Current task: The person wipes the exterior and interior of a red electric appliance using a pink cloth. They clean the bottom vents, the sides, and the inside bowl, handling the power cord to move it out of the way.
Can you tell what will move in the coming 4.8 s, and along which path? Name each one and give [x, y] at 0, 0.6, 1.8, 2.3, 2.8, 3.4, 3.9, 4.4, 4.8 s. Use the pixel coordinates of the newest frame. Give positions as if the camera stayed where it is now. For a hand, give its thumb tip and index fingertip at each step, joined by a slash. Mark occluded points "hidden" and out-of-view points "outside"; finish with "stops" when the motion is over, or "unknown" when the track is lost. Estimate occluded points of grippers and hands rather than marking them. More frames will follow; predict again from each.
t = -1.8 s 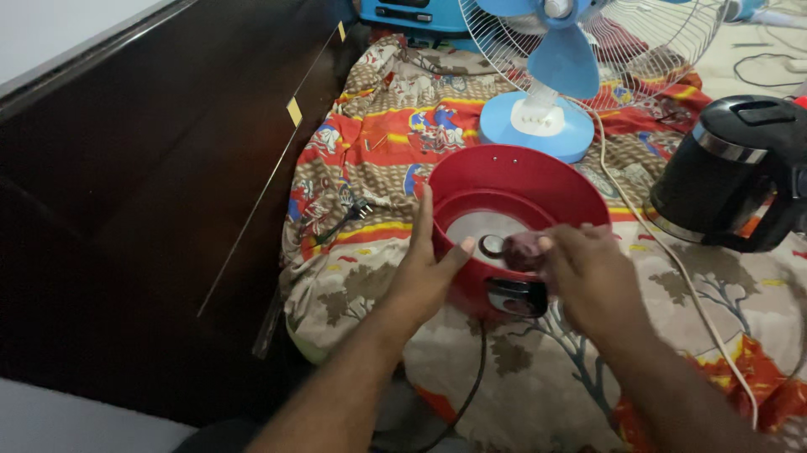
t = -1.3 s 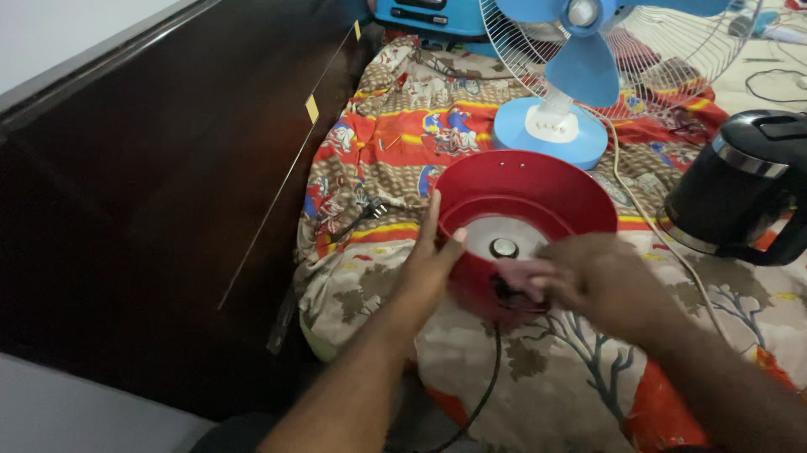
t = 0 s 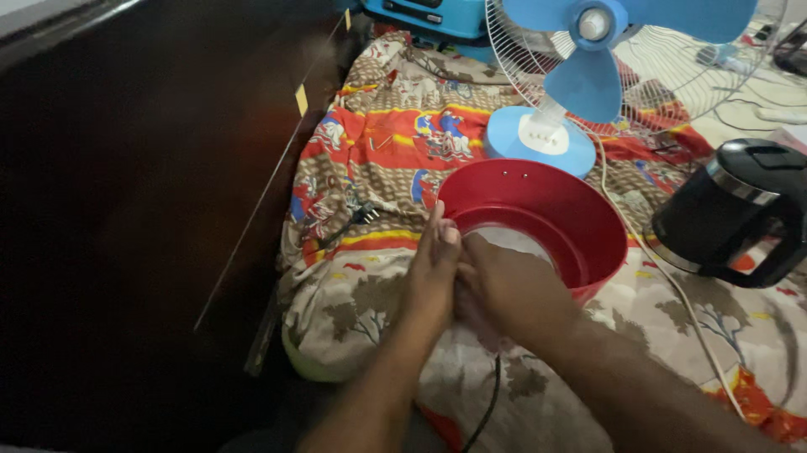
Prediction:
red electric cooker pot: [532, 237] [538, 239] [526, 260] [528, 259] [522, 262] [539, 256] stops
pink cloth: [472, 302] [471, 286] [428, 179] [521, 161] [468, 190] [595, 232] [587, 215] [616, 255] [616, 249]
left hand: [450, 231]/[440, 207] [443, 221]/[445, 204] [482, 253]/[431, 202] [479, 253]/[450, 201] [466, 252]/[444, 204] [472, 259]/[452, 206] [477, 259]/[457, 205] [476, 262]/[459, 207] [475, 255]/[453, 204]
right hand: [458, 271]/[471, 255] [468, 281]/[477, 258] [456, 192]/[447, 176] [528, 206]/[542, 177] [483, 182]/[467, 172] [627, 233]/[623, 205] [573, 242]/[573, 219] [608, 280]/[583, 258] [620, 264]/[612, 260]

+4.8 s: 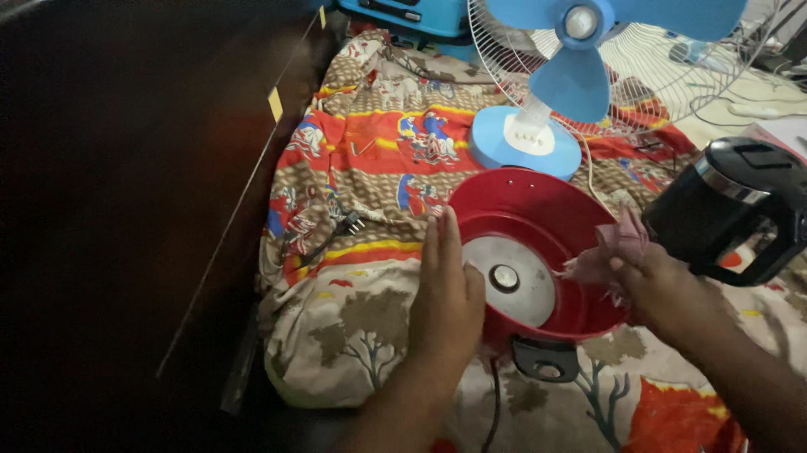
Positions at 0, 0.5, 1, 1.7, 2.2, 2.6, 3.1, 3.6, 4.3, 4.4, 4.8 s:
red electric cooker pot: [536, 264] [532, 263] [529, 263] [534, 261] [532, 262] [533, 266] [533, 260] [531, 271] [523, 272] stops
pink cloth: [610, 252] [528, 318] [573, 321] [482, 318] [504, 332] [498, 334] [484, 325] [621, 259] [588, 264] [586, 262] [575, 250]
left hand: [469, 268]/[443, 213] [463, 261]/[440, 210] [442, 264]/[445, 206] [448, 273]/[431, 218] [458, 261]/[440, 221] [454, 254]/[423, 214] [467, 250]/[443, 208] [451, 236]/[435, 194] [456, 240]/[433, 208] [454, 241]/[434, 201] [445, 245]/[431, 203]
right hand: [616, 268]/[606, 263] [529, 326]/[515, 310] [571, 316]/[548, 305] [498, 335]/[487, 317] [507, 341]/[501, 320] [513, 337]/[511, 332] [494, 334]/[497, 315] [665, 268]/[650, 271] [609, 273]/[606, 260] [608, 268]/[604, 263] [589, 256]/[586, 248]

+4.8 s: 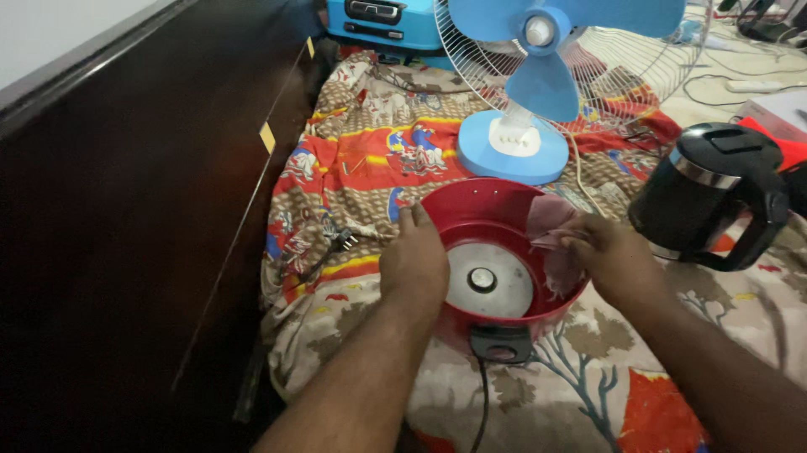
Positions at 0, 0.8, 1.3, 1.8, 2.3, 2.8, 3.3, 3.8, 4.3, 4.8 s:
red electric cooker pot: [499, 266] [496, 269] [495, 245] [487, 257] [489, 262] [485, 259] [491, 249] stops
pink cloth: [555, 237] [548, 240] [551, 218] [550, 233] [551, 236] [544, 228] [579, 190] [540, 218] [555, 238] [557, 235]
black power cord: [484, 413] [484, 413] [484, 413] [484, 413] [484, 413] [484, 413] [484, 413] [484, 413] [484, 413] [472, 392]
left hand: [426, 242]/[411, 204] [423, 248]/[410, 206] [440, 237]/[411, 186] [425, 271]/[391, 207] [425, 269]/[396, 211] [412, 249]/[399, 204] [407, 243]/[398, 200] [405, 244]/[397, 195] [419, 232]/[386, 204] [471, 416]/[452, 395]
right hand: [567, 241]/[566, 233] [562, 240]/[566, 235] [563, 227]/[564, 220] [560, 256]/[560, 240] [561, 257]/[560, 245] [561, 235]/[554, 228] [598, 188]/[596, 191] [554, 220]/[571, 200] [562, 245]/[558, 237] [571, 235]/[562, 232]

